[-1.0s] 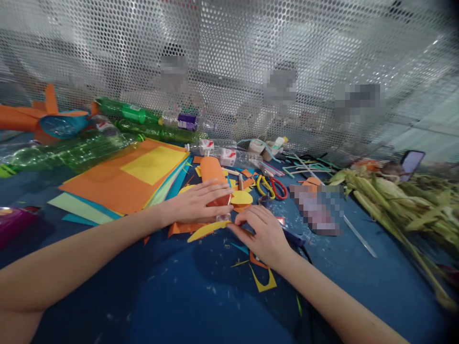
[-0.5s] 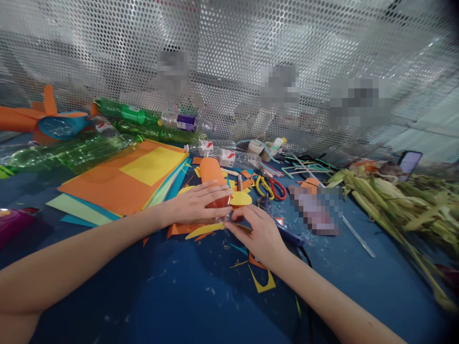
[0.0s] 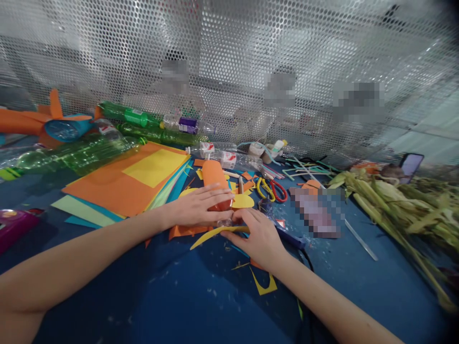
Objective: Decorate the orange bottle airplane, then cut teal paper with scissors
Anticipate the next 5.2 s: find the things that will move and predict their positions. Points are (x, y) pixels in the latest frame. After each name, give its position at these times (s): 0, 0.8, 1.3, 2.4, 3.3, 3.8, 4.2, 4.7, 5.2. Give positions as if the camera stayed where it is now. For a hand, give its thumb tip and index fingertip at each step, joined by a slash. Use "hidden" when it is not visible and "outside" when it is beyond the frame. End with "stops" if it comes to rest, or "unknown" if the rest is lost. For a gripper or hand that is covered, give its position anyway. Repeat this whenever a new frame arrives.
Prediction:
orange bottle airplane with yellow wings: (216, 186) (215, 187) (216, 187) (213, 181) (201, 177) (198, 184) (210, 191) (205, 188) (205, 190)
dark blue glue gun: (288, 236) (288, 236) (288, 236) (288, 236) (278, 220) (277, 219) (278, 217) (293, 233) (293, 233)
left hand: (216, 218)/(232, 213) (216, 215)/(231, 214) (217, 215)/(231, 214) (215, 211)/(229, 206) (228, 202)/(234, 193) (244, 190)/(239, 178) (207, 169)/(211, 163) (201, 213)/(185, 220) (210, 213)/(201, 224)
right hand: (223, 231)/(233, 224) (232, 230)/(233, 228) (230, 228)/(232, 228) (255, 214)/(253, 225) (296, 234)/(278, 217) (295, 232)/(274, 214) (286, 204)/(281, 200) (224, 259)/(211, 242) (222, 256)/(219, 247)

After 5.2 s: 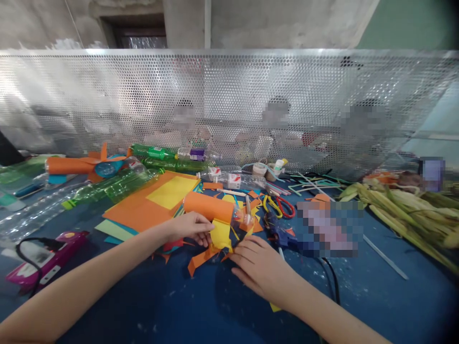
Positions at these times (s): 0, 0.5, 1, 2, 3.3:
orange bottle airplane with yellow wings: (214, 208) (216, 211) (217, 203) (228, 193) (223, 210)
left hand: (219, 228)/(212, 240) (207, 223)/(207, 216) (209, 208)/(213, 190) (223, 197)/(227, 196) (199, 188)/(216, 197)
right hand: (232, 269)/(230, 262) (238, 262)/(238, 256) (241, 256)/(240, 256) (247, 236)/(247, 216) (255, 226)/(261, 215)

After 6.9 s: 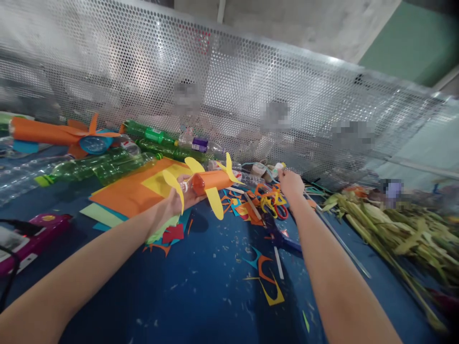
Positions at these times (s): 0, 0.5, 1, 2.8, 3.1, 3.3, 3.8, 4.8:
orange bottle airplane with yellow wings: (210, 181) (209, 180) (210, 181) (227, 214) (226, 213) (220, 217) (227, 221) (223, 206)
dark blue glue gun: (278, 236) (278, 236) (278, 236) (278, 236) (278, 236) (281, 233) (291, 236) (291, 236)
red paper scrap: (173, 233) (173, 233) (195, 236) (257, 187) hidden hidden hidden hidden
left hand: (191, 177)/(206, 174) (191, 177)/(205, 175) (193, 177)/(205, 177) (211, 199)/(215, 203) (208, 188)/(209, 199) (207, 181)/(206, 199) (224, 224)/(220, 209) (212, 207)/(214, 175)
right hand: (280, 171)/(282, 179) (204, 232)/(215, 217) (201, 240)/(197, 241) (269, 184)/(270, 180) (278, 182)/(278, 179) (283, 237)/(279, 226) (299, 253)/(291, 241) (293, 243)/(288, 227)

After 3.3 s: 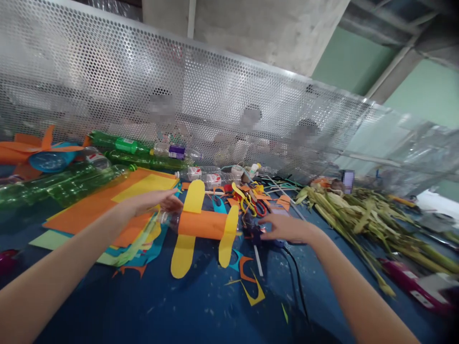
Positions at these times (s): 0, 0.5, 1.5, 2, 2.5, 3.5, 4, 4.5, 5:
orange bottle airplane with yellow wings: (199, 225) (203, 228) (201, 213) (203, 212) (206, 213) stops
dark blue glue gun: (257, 231) (263, 233) (263, 233) (263, 233) (261, 228) (269, 240) stops
left hand: (182, 189)/(183, 208) (198, 232)/(196, 217) (189, 215)/(190, 182) (191, 215)/(191, 182) (194, 214)/(191, 179) (193, 207)/(201, 188) (207, 269)/(208, 259) (218, 281)/(214, 269) (198, 234)/(210, 243)
right hand: (260, 234)/(257, 224) (275, 247)/(268, 238) (270, 238)/(265, 224) (271, 218)/(262, 210) (268, 220)/(262, 212) (263, 206)/(259, 204) (254, 191)/(256, 187) unknown

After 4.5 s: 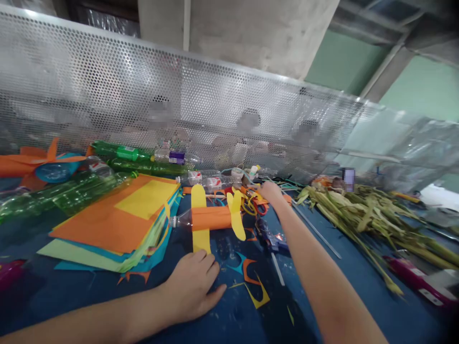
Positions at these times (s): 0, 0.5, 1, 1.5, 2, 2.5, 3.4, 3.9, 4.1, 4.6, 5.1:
gray pen: hidden (220, 242) (233, 249) (231, 251) (232, 242) (237, 238) (225, 249) (224, 248) (224, 249) (225, 251) (225, 253)
left hand: (222, 285)/(217, 274) (200, 238)/(213, 247) (217, 261)/(220, 268) (216, 260)/(220, 268) (216, 260)/(214, 246) (213, 277)/(205, 257) (204, 300)/(209, 270) (203, 300)/(209, 273) stops

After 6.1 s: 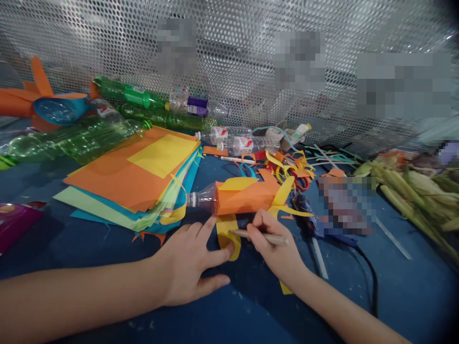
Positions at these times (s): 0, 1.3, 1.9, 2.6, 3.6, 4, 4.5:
gray pen: (258, 236) (258, 229) (268, 238) (255, 233) (262, 226) (261, 226) (258, 226)
right hand: (248, 226)/(261, 236) (245, 218)/(254, 226) (255, 227)/(269, 238) (243, 224)/(255, 233) (250, 213)/(255, 223) (246, 214)/(255, 224) (244, 215)/(254, 223)

